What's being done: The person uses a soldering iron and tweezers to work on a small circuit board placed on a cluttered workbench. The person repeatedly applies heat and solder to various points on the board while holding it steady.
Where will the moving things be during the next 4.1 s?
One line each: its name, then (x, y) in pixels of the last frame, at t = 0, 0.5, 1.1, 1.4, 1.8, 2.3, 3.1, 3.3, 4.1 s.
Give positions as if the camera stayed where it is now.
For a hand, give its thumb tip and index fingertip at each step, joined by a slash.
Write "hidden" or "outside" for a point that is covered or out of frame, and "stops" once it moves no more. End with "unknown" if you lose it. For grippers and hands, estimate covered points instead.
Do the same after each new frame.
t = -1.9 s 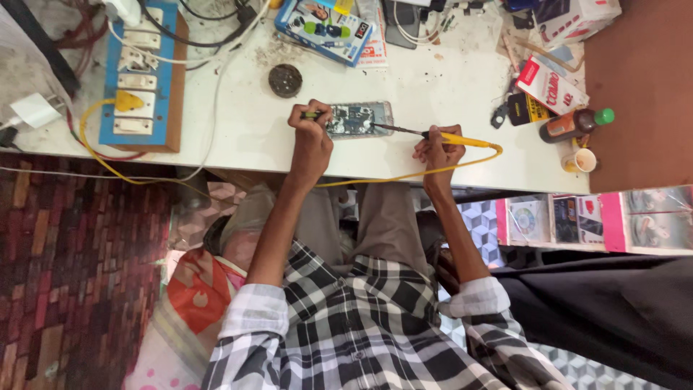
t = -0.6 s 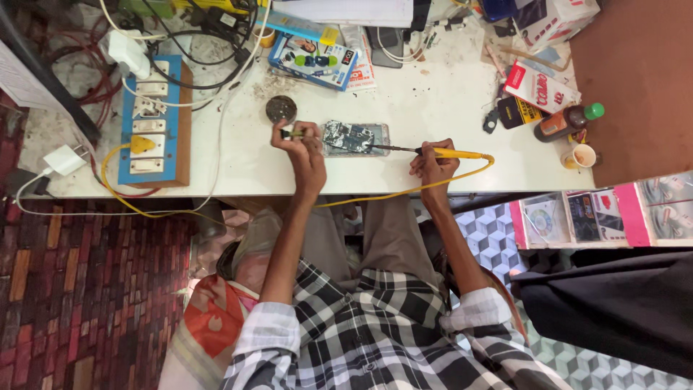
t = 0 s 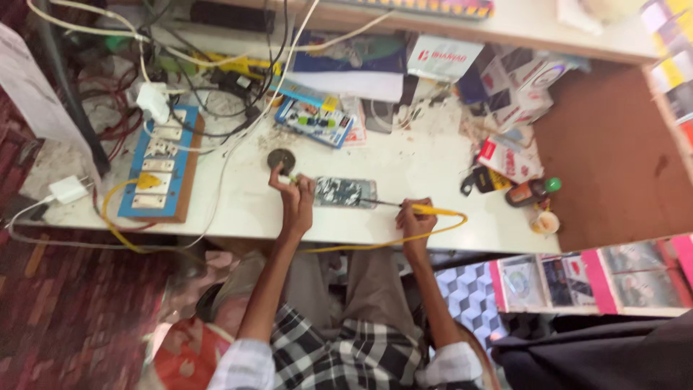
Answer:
small green and black screwdriver: (292, 178) (288, 174) (293, 175) (292, 176) (294, 178) (291, 190) (309, 193) (316, 184) (299, 174)
left hand: (306, 178)/(290, 165) (298, 177)/(284, 165) (302, 177)/(290, 166) (302, 177)/(291, 167) (304, 177)/(293, 167) (303, 189)/(291, 180) (326, 208)/(324, 177) (323, 205)/(325, 179) (310, 169)/(301, 154)

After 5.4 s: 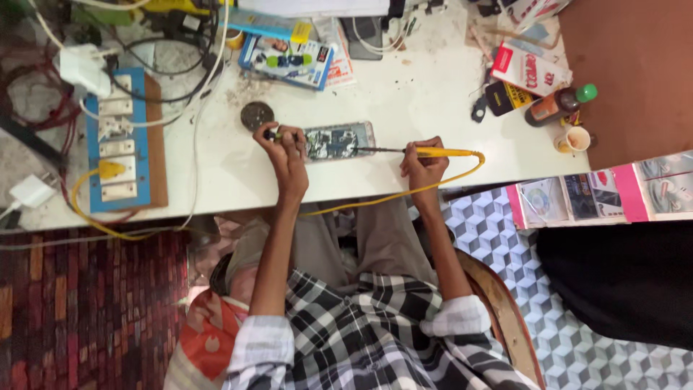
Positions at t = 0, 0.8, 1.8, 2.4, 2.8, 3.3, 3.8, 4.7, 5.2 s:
small green and black screwdriver: (279, 135) (277, 135) (282, 140) (283, 143) (285, 145) (284, 141) (281, 144) (294, 145) (286, 143)
left hand: (286, 133)/(280, 126) (282, 129)/(278, 128) (292, 138)/(287, 140) (293, 139)/(286, 142) (295, 143)/(287, 144) (295, 140)/(277, 123) (294, 140)/(281, 135) (304, 145)/(294, 142) (298, 143)/(285, 135)

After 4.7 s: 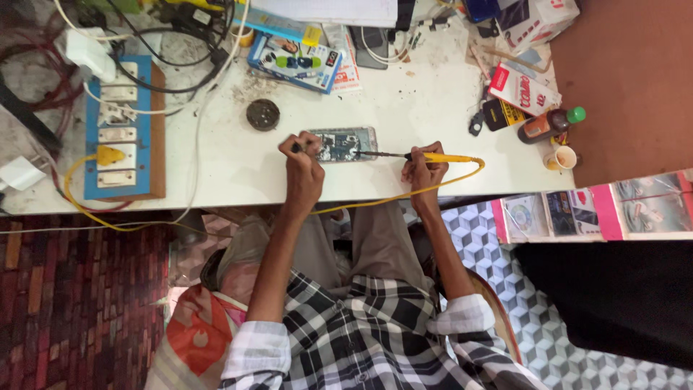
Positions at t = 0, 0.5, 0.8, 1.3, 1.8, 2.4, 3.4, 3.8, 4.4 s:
yellow soldering iron: (421, 157) (424, 158) (423, 158) (421, 159) (417, 168) (396, 163) (369, 151) (377, 152) (388, 170)
small green and black screwdriver: (302, 146) (294, 143) (289, 141) (287, 143) (276, 147) (399, 196) (369, 164) (380, 163) (397, 188)
left hand: (312, 147)/(303, 143) (305, 145)/(294, 135) (302, 142)/(284, 123) (301, 141)/(285, 126) (290, 136)/(274, 120) (420, 199)/(398, 165) (388, 150)/(377, 163) (397, 154)/(385, 170) (404, 208)/(381, 172)
right hand: (416, 147)/(421, 157) (418, 147)/(417, 158) (417, 151)/(418, 159) (415, 151)/(417, 159) (414, 152)/(415, 163) (372, 152)/(388, 159) (541, 269)/(546, 228) (399, 193)/(425, 153) (377, 169)/(377, 157)

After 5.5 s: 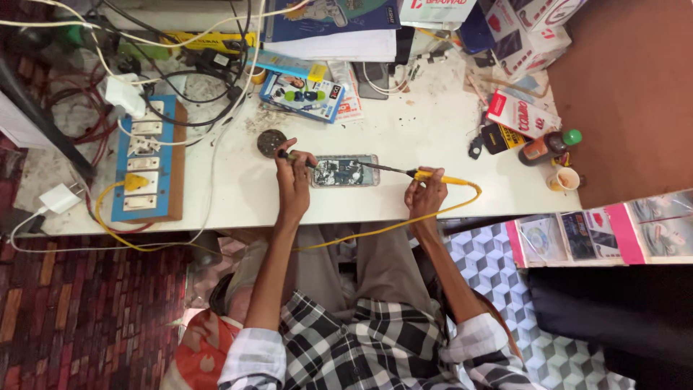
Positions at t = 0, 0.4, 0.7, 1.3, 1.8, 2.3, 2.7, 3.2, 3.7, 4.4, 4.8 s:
small green and black screwdriver: (291, 157) (283, 163) (288, 162) (283, 162) (284, 157) (287, 159) (284, 161) (282, 168) (282, 164) (291, 153) (299, 161)
left hand: (298, 158)/(295, 144) (297, 159)/(279, 146) (298, 155)/(286, 146) (295, 159)/(284, 152) (300, 156)/(289, 154) (299, 164)/(304, 153) (297, 161)/(284, 158) (295, 164)/(284, 160) (295, 162)/(285, 160) (301, 154)/(289, 144) (303, 158)/(292, 152)
right hand: (443, 170)/(420, 170) (451, 173)/(428, 172) (449, 173)/(430, 175) (430, 163)/(423, 173) (428, 167)/(424, 178) (426, 162)/(423, 173) (425, 168)/(418, 178) (411, 172)/(414, 182) (415, 168)/(413, 178) (414, 173)/(418, 184) (420, 169)/(423, 180)

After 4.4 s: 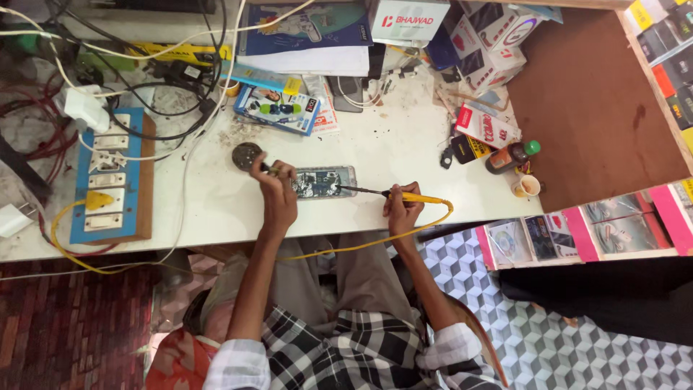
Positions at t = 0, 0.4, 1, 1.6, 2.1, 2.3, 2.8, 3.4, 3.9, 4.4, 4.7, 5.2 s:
small green and black screwdriver: (274, 170) (282, 177) (273, 178) (272, 176) (270, 178) (271, 177) (272, 183) (266, 182) (267, 182) (268, 183) (268, 177) (262, 181)
left hand: (284, 171)/(272, 161) (286, 174)/(275, 168) (288, 176)/(286, 174) (287, 181)/(282, 178) (281, 176)/(271, 170) (286, 178)/(274, 171) (284, 184)/(279, 177) (281, 177)/(267, 172) (281, 174)/(267, 171) (282, 177)/(269, 173) (280, 178)/(269, 171) (276, 176)/(261, 169)

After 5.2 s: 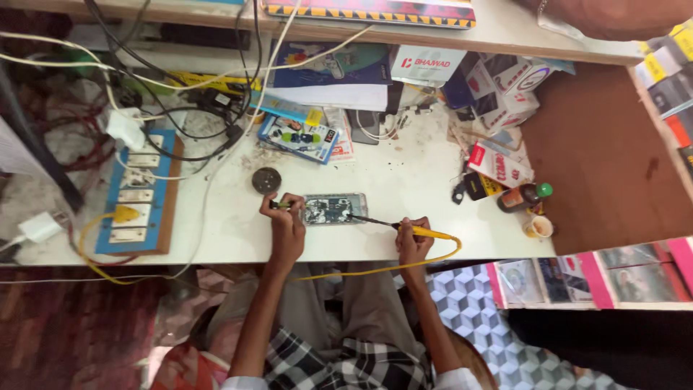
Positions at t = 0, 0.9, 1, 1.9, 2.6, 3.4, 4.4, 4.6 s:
yellow soldering iron: (409, 229) (413, 222) (411, 222) (421, 223) (423, 216) (417, 217) stops
small green and black screwdriver: (283, 205) (286, 200) (288, 201) (289, 202) (298, 194) (286, 205) stops
left hand: (297, 201)/(283, 194) (297, 203)/(287, 192) (300, 202)/(291, 194) (303, 201)/(290, 195) (300, 203)/(315, 198) (301, 204)/(291, 205) stops

